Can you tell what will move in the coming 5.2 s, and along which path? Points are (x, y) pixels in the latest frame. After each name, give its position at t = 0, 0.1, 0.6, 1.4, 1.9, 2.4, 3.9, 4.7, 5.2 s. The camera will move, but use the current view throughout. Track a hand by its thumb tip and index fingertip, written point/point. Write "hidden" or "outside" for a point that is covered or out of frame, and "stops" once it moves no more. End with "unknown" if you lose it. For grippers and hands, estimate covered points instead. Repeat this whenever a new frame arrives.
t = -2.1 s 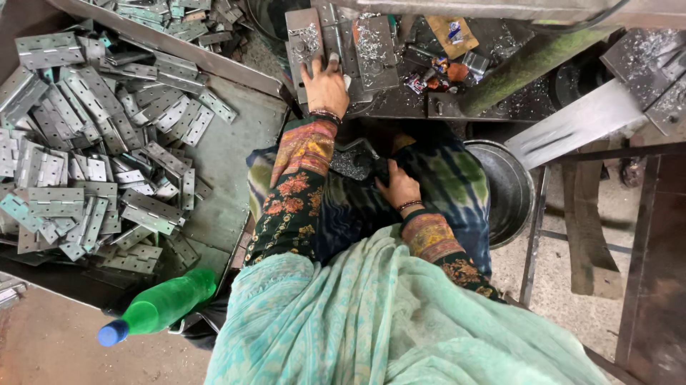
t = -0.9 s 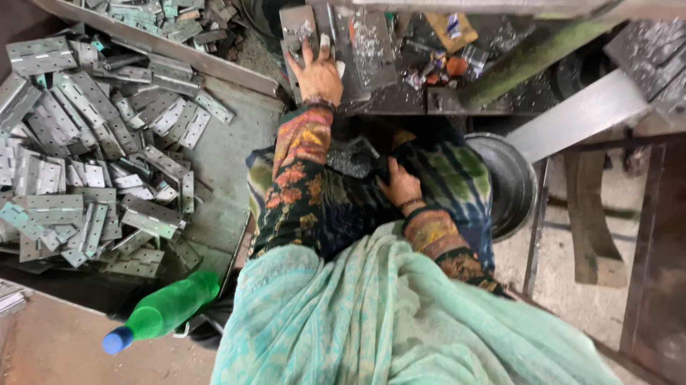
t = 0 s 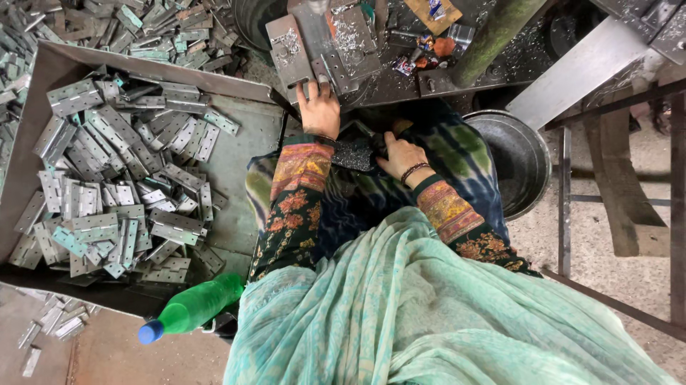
steel butt hinge: (331, 73) (332, 75) (356, 79) (327, 65) (326, 54) (324, 46) (324, 34) (311, 26) (311, 26)
teal-tinted steel butt hinge: (222, 121) (222, 121) (222, 121) (222, 121) (222, 121) (222, 121) (222, 121) (210, 122) (247, 175)
bent metal lever with black grip: (372, 134) (372, 135) (370, 131) (368, 133) (371, 133) (375, 136) (376, 140) (350, 123) (349, 123)
left hand: (332, 103)/(329, 92) (330, 99)/(329, 87) (331, 79)/(327, 66) (334, 86)/(323, 79) (327, 84)/(323, 74) (323, 82)/(320, 68) (328, 71)/(320, 59) (254, 133)/(241, 125) (261, 192)/(258, 190)
right hand: (379, 161)/(389, 134) (378, 160)/(390, 135) (369, 91)/(376, 76) (378, 160)/(383, 130) (383, 164)/(390, 137) (384, 168)/(393, 143) (380, 164)/(390, 141) (377, 158)/(385, 129) (375, 157)/(383, 129)

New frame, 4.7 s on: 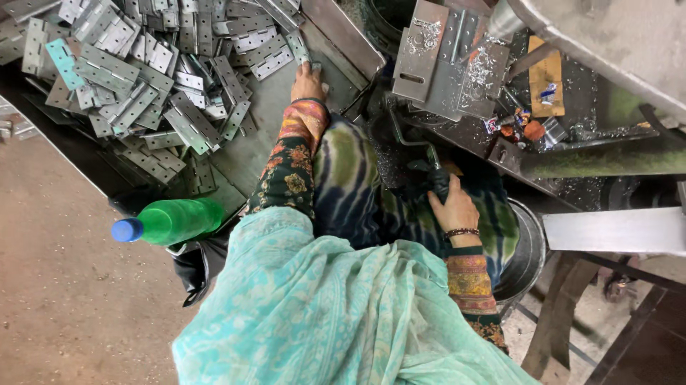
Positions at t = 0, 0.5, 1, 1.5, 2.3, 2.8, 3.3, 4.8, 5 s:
teal-tinted steel butt hinge: (298, 48) (295, 121) (294, 123) (293, 120) (294, 112) (439, 89) (455, 85) (457, 66) (459, 62)
bent metal lever with black grip: (430, 149) (429, 147) (430, 148) (427, 149) (428, 146) (436, 156) (438, 163) (435, 165) (431, 169)
left hand: (325, 87)/(319, 71) (295, 143)/(292, 140) (292, 137)/(285, 118) (283, 129)/(286, 111) (289, 120)/(286, 98) (426, 112)/(436, 92) (429, 117)/(447, 110) (429, 94)/(433, 83) (429, 91)/(436, 77)

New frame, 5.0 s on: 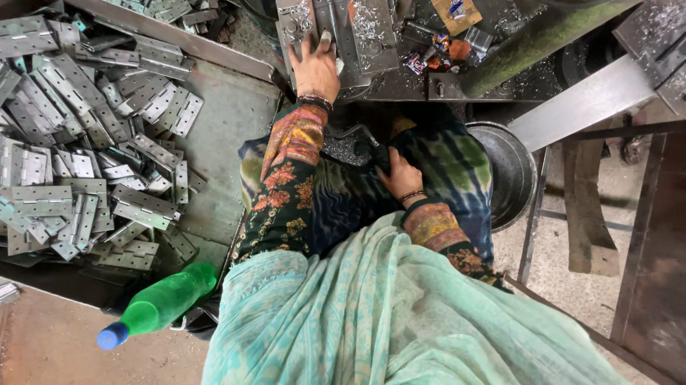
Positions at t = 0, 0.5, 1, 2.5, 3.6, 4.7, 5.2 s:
teal-tinted steel butt hinge: (336, 32) (337, 24) (336, 25) (334, 30) (336, 23) (369, 83) (350, 70)
left hand: (330, 70)/(331, 54) (328, 48)/(327, 39) (330, 61)/(329, 45) (331, 66)/(328, 62) (327, 39)/(323, 31) (344, 87)/(339, 79) (334, 89)/(327, 66)
right hand: (376, 168)/(391, 146) (379, 168)/(394, 145) (381, 169)/(394, 145) (378, 167)/(392, 141) (381, 167)/(394, 145) (384, 116)/(397, 96) (364, 111)/(356, 88)

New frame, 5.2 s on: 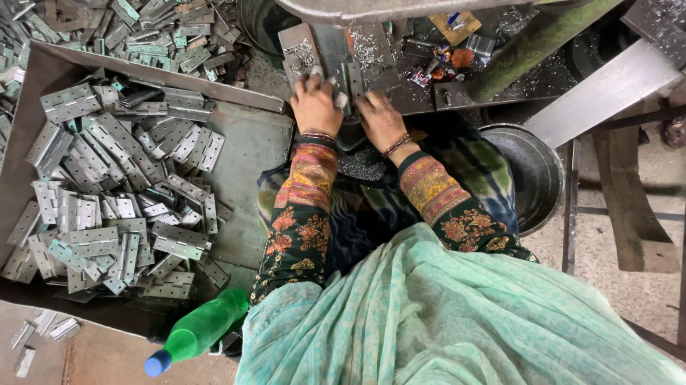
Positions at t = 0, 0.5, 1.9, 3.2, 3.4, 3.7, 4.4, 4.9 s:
teal-tinted steel butt hinge: (349, 81) (339, 78) (330, 51) (317, 35) stops
long steel butt hinge: (211, 152) (211, 152) (211, 152) (211, 152) (211, 152) (180, 143) (253, 150) (260, 157)
bent metal lever with black grip: (372, 144) (372, 141) (379, 152) (363, 139) (359, 137) stops
left hand: (336, 100)/(327, 81) (349, 103)/(337, 100) (327, 76)/(324, 66) (244, 105)/(229, 107) (222, 142)/(204, 140) (199, 149)/(176, 139) (263, 166)/(242, 155) (259, 172)/(236, 167)
right hand: (367, 117)/(356, 97) (376, 154)/(373, 121) (388, 178)/(400, 156) (382, 176)/(392, 148) (381, 176)/(391, 148) (381, 170)/(387, 144) stops

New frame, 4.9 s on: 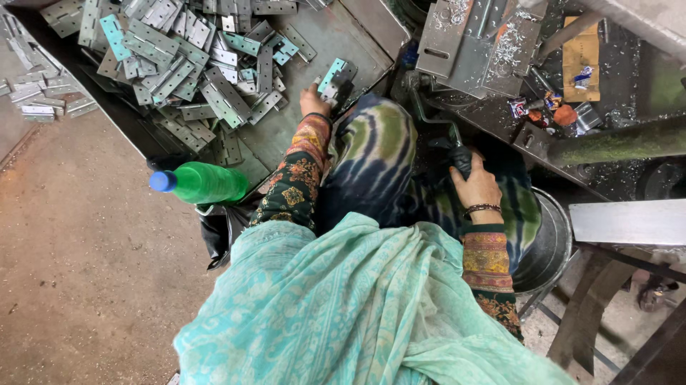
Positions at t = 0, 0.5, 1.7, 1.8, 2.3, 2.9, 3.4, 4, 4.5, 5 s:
long steel butt hinge: (341, 90) (423, 22) (467, 65) (466, 68) (464, 74) (466, 74) (473, 62) (472, 63) (476, 57) (478, 47)
short pale blue hinge: (333, 76) (345, 85) stops
bent metal lever with black grip: (452, 127) (455, 134) (464, 141) (460, 138) hidden hidden (456, 151) stops
left hand: (334, 101)/(319, 82) (403, 45)/(410, 15) (452, 97)/(460, 83) (451, 99)/(462, 83) (436, 107)/(438, 99) (446, 105)/(442, 96) (453, 90)/(450, 82) (451, 92)/(449, 85) (455, 84)/(455, 76) (460, 73)/(459, 63)
right hand: (452, 171)/(474, 153) (451, 174)/(473, 160) (456, 155)/(489, 127) (455, 144)/(490, 108) (463, 133)/(484, 90) (464, 132)/(486, 87) (444, 182)/(470, 159) (443, 182)/(466, 169) stops

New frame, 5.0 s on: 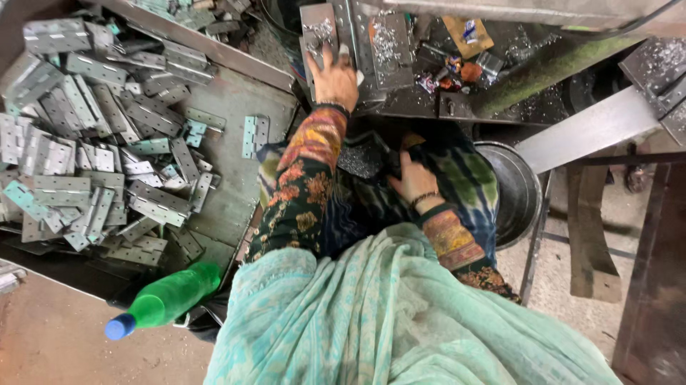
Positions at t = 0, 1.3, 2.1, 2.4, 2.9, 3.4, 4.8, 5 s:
long steel butt hinge: (353, 45) (355, 38) (359, 84) (358, 86) (378, 88) (353, 77) (348, 57) (347, 57)
bent metal lever with black grip: (384, 145) (382, 152) (384, 152) (384, 148) (379, 150) hidden (378, 159) (378, 157)
left hand: (348, 78)/(343, 69) (346, 73)/(345, 63) (348, 118)/(348, 106) (344, 106)/(345, 92) (338, 98)/(331, 76) (356, 103)/(344, 86) (340, 88)/(339, 70) (340, 91)/(339, 75)
right hand: (390, 178)/(403, 154) (384, 183)/(398, 161) (388, 181)/(402, 156) (386, 161)/(401, 144) (397, 107)/(405, 95) (371, 135)/(367, 112) (396, 201)/(410, 182) (398, 201)/(412, 186)

